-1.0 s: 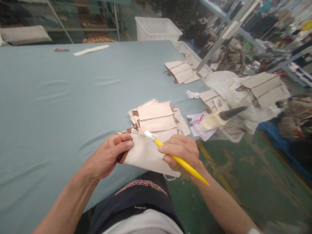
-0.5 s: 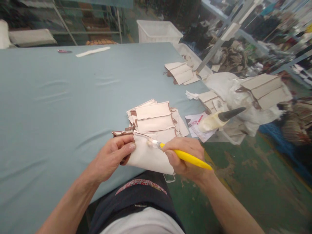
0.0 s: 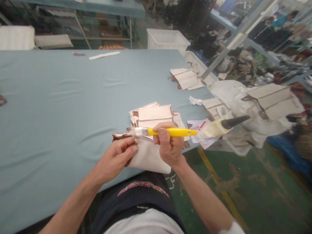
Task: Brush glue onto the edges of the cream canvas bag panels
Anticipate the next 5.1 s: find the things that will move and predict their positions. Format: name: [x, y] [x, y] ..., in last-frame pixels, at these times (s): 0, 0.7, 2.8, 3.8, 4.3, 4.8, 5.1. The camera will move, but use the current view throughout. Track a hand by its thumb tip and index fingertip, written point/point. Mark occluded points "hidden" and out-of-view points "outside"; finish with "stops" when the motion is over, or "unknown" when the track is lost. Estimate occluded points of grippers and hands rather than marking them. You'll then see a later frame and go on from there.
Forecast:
yellow-handled glue brush: [163, 132] [160, 125] [91, 131] hidden hidden [33, 101] [31, 95]
cream canvas bag panel with brown trim: [145, 155] [102, 151] [102, 157] outside outside outside outside
left hand: [146, 149]/[147, 151] [61, 160]/[77, 161] [80, 162]/[80, 164] outside outside outside outside/[3, 112]
right hand: [160, 128]/[152, 131] [162, 120]/[156, 125] [85, 125]/[94, 133] unknown

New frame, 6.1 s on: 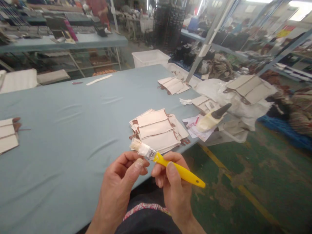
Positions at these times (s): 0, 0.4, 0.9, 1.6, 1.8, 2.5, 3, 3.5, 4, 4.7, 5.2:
yellow-handled glue brush: [166, 164] [192, 180] [186, 177] [163, 161] [162, 156] [154, 152] [154, 152] [167, 148] [165, 149] stops
left hand: [141, 160]/[140, 162] [168, 168]/[163, 179] [168, 169]/[157, 177] [144, 149]/[141, 159] [141, 146]/[141, 154] [135, 142]/[138, 147] [150, 144]/[142, 148] [152, 139]/[151, 137] [161, 141]/[160, 145] [157, 141]/[158, 147] [155, 145]/[155, 152]
right hand: [169, 162]/[163, 163] [194, 177]/[187, 175] [183, 178]/[179, 175] [167, 175]/[162, 167] [177, 179]/[164, 161] [171, 165]/[159, 156] [158, 160]/[149, 158] [170, 147]/[158, 159] [169, 150]/[160, 164] stops

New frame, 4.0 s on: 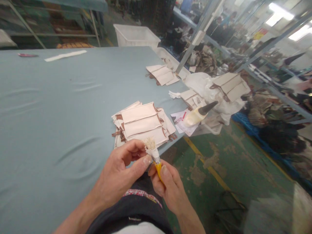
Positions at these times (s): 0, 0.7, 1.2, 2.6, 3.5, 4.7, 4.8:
yellow-handled glue brush: [157, 162] [158, 163] [158, 164] [155, 168] [188, 163] [164, 177] [164, 176]
left hand: [153, 155]/[151, 158] [148, 154]/[148, 162] [144, 160]/[144, 169] [147, 160]/[141, 169] [133, 158]/[124, 170] [158, 169]/[153, 175] [160, 170]/[152, 176]
right hand: [162, 165]/[149, 178] [162, 162]/[149, 177] [162, 162]/[149, 177] [161, 168]/[154, 187] [187, 169]/[181, 189] [171, 177]/[166, 201] [171, 177]/[165, 200]

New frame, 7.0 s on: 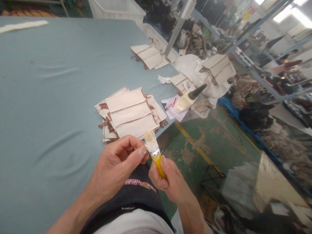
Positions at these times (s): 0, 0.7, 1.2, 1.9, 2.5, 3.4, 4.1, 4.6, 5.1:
yellow-handled glue brush: [156, 157] [156, 155] [156, 156] [154, 169] [149, 176] [145, 172] [140, 184] [139, 187] [139, 187]
left hand: [149, 150]/[144, 155] [154, 152]/[145, 158] [154, 151]/[143, 159] [146, 161]/[138, 170] [143, 173]/[139, 174] [150, 166]/[144, 174] [145, 177]/[146, 174] [133, 190]/[139, 181] [132, 187]/[140, 177]
right hand: [162, 155]/[159, 181] [161, 153]/[159, 179] [161, 153]/[154, 178] [159, 167]/[159, 195] [156, 174]/[151, 200] [150, 170]/[147, 195] [148, 180]/[147, 217] [146, 183]/[144, 212] [145, 179]/[141, 217]

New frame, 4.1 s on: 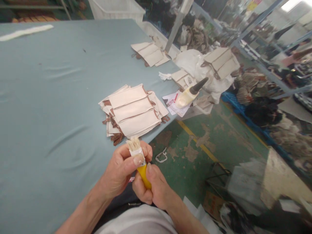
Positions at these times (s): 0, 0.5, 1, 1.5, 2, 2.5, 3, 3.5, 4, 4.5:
yellow-handled glue brush: [141, 166] [140, 169] [139, 169] [142, 169] [145, 172] [150, 169] [154, 161] [156, 160] [160, 155] [167, 149]
left hand: [144, 157]/[146, 157] [132, 165]/[140, 164] [132, 163]/[141, 160] [137, 166]/[142, 159] [142, 171]/[146, 164] [155, 166]/[150, 163] [165, 152]/[151, 156] [167, 146]/[151, 152] [168, 148]/[156, 146] [167, 144]/[164, 143]
right hand: [148, 163]/[148, 198] [147, 166]/[146, 194] [145, 163]/[142, 198] [142, 174]/[140, 188] [148, 178]/[148, 193] [152, 173]/[150, 190] [159, 164]/[151, 183] [162, 156]/[153, 176] [164, 151]/[158, 169] [175, 145]/[168, 168]

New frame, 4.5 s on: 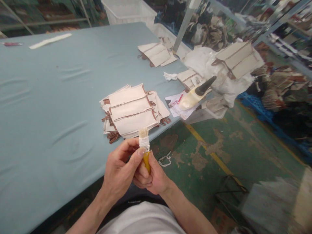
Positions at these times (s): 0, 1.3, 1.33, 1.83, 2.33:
yellow-handled glue brush: [145, 153] [153, 153] [153, 153] [160, 159] [161, 156]
left hand: [145, 148]/[145, 146] [126, 142]/[119, 168] [129, 142]/[124, 167] [141, 149]/[143, 165] [161, 155]/[164, 158]
right hand: [153, 150]/[147, 174] [155, 154]/[155, 176] [155, 154]/[156, 177] [162, 154]/[165, 184] [155, 155]/[159, 176]

